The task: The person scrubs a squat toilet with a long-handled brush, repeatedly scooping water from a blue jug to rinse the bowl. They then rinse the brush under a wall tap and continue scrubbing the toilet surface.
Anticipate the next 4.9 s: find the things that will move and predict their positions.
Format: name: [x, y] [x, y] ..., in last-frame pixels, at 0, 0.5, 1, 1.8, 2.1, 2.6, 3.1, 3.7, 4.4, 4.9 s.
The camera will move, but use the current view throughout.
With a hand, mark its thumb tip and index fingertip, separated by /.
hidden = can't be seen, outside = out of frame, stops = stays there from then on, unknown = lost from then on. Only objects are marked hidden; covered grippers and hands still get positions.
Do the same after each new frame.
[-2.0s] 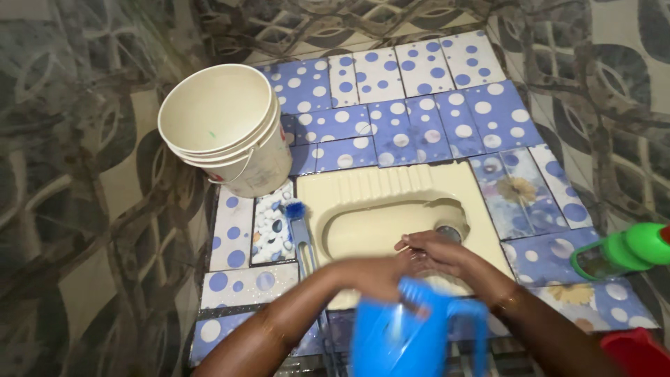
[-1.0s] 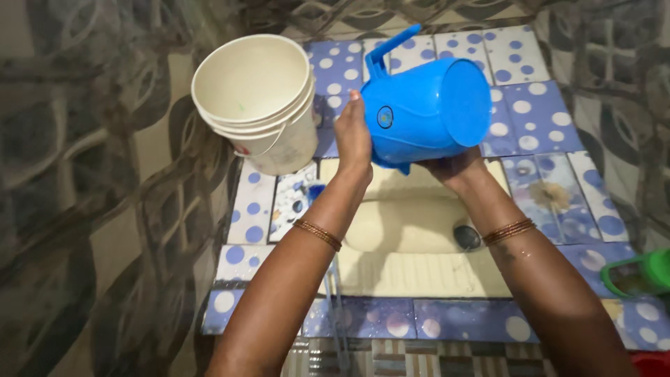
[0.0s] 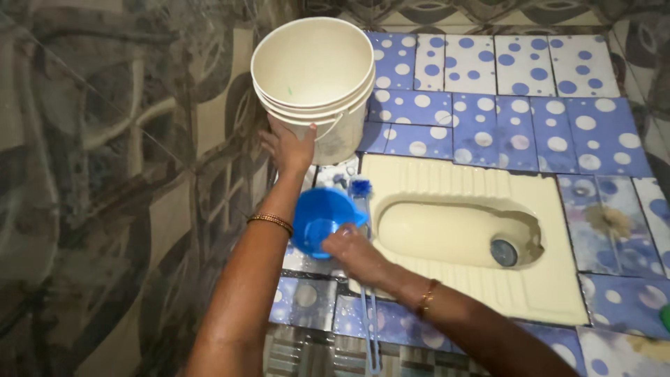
blue plastic jug: [325, 222] [318, 253] [326, 245] [313, 248] [304, 245] [261, 298] outside outside stops
white plastic bucket: [315, 86] [310, 100] [358, 118] [471, 66] [487, 59] [387, 225] [278, 283] [275, 313] [283, 303] [283, 303]
left hand: [314, 121]/[269, 113] [300, 129]/[304, 134] [323, 190]/[293, 174] [322, 282]/[315, 279] [310, 282]/[312, 278] [284, 333]/[274, 321] outside outside [224, 245]/[242, 246] [275, 230]/[290, 236]
right hand: [339, 259]/[334, 255] [326, 263]/[330, 242] [373, 185]/[368, 183] [573, 103]/[544, 87] [621, 90]/[589, 73] [384, 294]/[431, 280] outside [322, 327]/[357, 301] [314, 262]/[318, 241] [266, 238]/[271, 249]

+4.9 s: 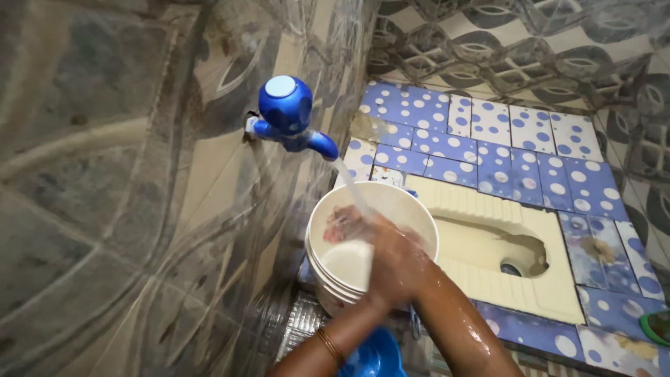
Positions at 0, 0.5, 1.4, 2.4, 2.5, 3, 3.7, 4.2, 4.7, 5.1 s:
left hand: [368, 195]/[376, 201] [375, 195]/[374, 201] [338, 201]/[341, 204] [373, 191]/[376, 196] [386, 199]/[385, 197] [349, 210]/[350, 198] [390, 220]/[360, 194] [343, 198]/[345, 199] [356, 230]/[348, 217] [346, 254]/[339, 225]
right hand: [338, 213]/[338, 223] [314, 307]/[305, 281] [382, 230]/[388, 202] [335, 235]/[325, 234] [318, 291]/[308, 283] [335, 218]/[340, 190] [352, 220]/[359, 196] [342, 230]/[337, 204] [343, 242]/[342, 229] [387, 250]/[391, 233]

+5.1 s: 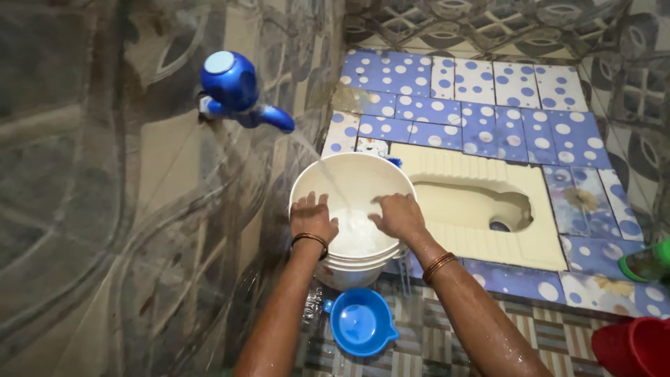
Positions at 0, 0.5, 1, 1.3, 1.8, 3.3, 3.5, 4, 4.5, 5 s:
long-handled blue toilet brush: [404, 270] [404, 270] [404, 270] [404, 270] [402, 247] [490, 153] [493, 161] [495, 178] [497, 168] [487, 172]
left hand: [334, 221]/[325, 195] [323, 204]/[320, 201] [319, 159]/[332, 157] [327, 139]/[330, 134] [345, 213]/[345, 208] [340, 212]/[339, 206] [338, 211]/[337, 206] [337, 206]/[336, 201] [336, 212]/[333, 203] [332, 204]/[329, 200]
right hand: [372, 215]/[376, 199] [370, 228]/[369, 218] [323, 179]/[318, 171] [345, 160]/[338, 150] [391, 267]/[405, 268] [488, 206]/[502, 199] [492, 211]/[506, 207] [476, 218]/[495, 216] [496, 216]/[502, 210] [493, 221]/[495, 218]

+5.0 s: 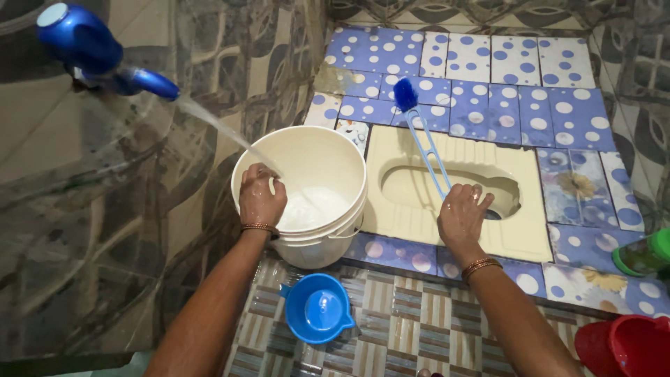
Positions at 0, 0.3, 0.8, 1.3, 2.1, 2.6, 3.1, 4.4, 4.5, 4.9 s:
long-handled blue toilet brush: [425, 145] [426, 143] [419, 152] [420, 143] [422, 148] [435, 146] [437, 155] [423, 149] [423, 151] [425, 156]
left hand: [276, 181]/[275, 178] [272, 181]/[273, 179] [272, 181]/[272, 180] [274, 181]/[274, 179] [273, 180]/[272, 180] [273, 179]/[273, 180] [271, 179]/[271, 179] [279, 147]/[279, 149] [333, 137]/[342, 138] [286, 178]/[293, 169]
right hand: [452, 199]/[454, 197] [456, 202]/[458, 195] [463, 198]/[464, 189] [462, 190]/[461, 180] [459, 194]/[452, 168] [465, 198]/[457, 172] [466, 196]/[459, 179] [458, 197]/[447, 174] [457, 200]/[446, 176] [458, 204]/[447, 179]

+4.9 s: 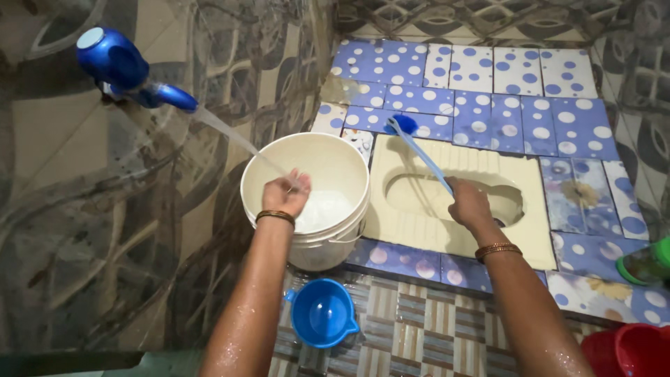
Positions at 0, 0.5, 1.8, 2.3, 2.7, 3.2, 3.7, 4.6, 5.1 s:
long-handled blue toilet brush: [425, 158] [419, 167] [434, 169] [428, 165] [438, 165] [431, 163] [443, 163] [476, 181] [451, 180]
left hand: [291, 179]/[297, 171] [383, 138]/[391, 141] [267, 191]/[271, 186] [336, 61]/[344, 62] [266, 186]/[268, 180] [334, 124]/[346, 115] [290, 154]/[294, 149] [398, 177]/[399, 151] [391, 203]/[390, 176]
right hand: [458, 204]/[446, 179] [448, 208]/[439, 189] [463, 215]/[454, 193] [458, 212]/[447, 190] [461, 214]/[453, 193] [452, 208]/[447, 188] [454, 201]/[455, 189] [469, 202]/[478, 193] [464, 230]/[474, 213]

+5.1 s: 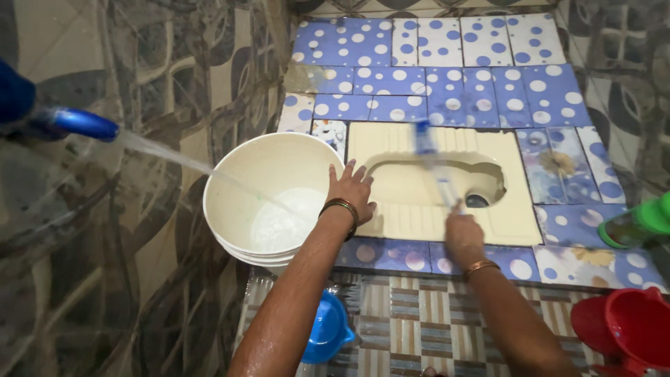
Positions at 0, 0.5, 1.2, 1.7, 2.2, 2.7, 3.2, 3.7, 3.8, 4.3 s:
long-handled blue toilet brush: [437, 171] [389, 175] [425, 166] [382, 168] [453, 168] [477, 168] [462, 164] [390, 165] [436, 161] [385, 163]
left hand: [373, 207]/[369, 177] [362, 204]/[358, 184] [358, 199]/[357, 180] [356, 196]/[353, 182] [360, 197]/[356, 183] [360, 199]/[357, 184] [360, 200]/[357, 184] [358, 200]/[355, 186] [356, 202]/[352, 188] [388, 205]/[382, 189]
right hand: [454, 222]/[463, 204] [426, 229]/[423, 202] [446, 213]/[452, 193] [417, 217]/[414, 194] [449, 213]/[463, 193] [468, 213]/[487, 199] [466, 220]/[478, 195] [421, 215]/[421, 192] [456, 211]/[459, 188] [417, 211]/[416, 191]

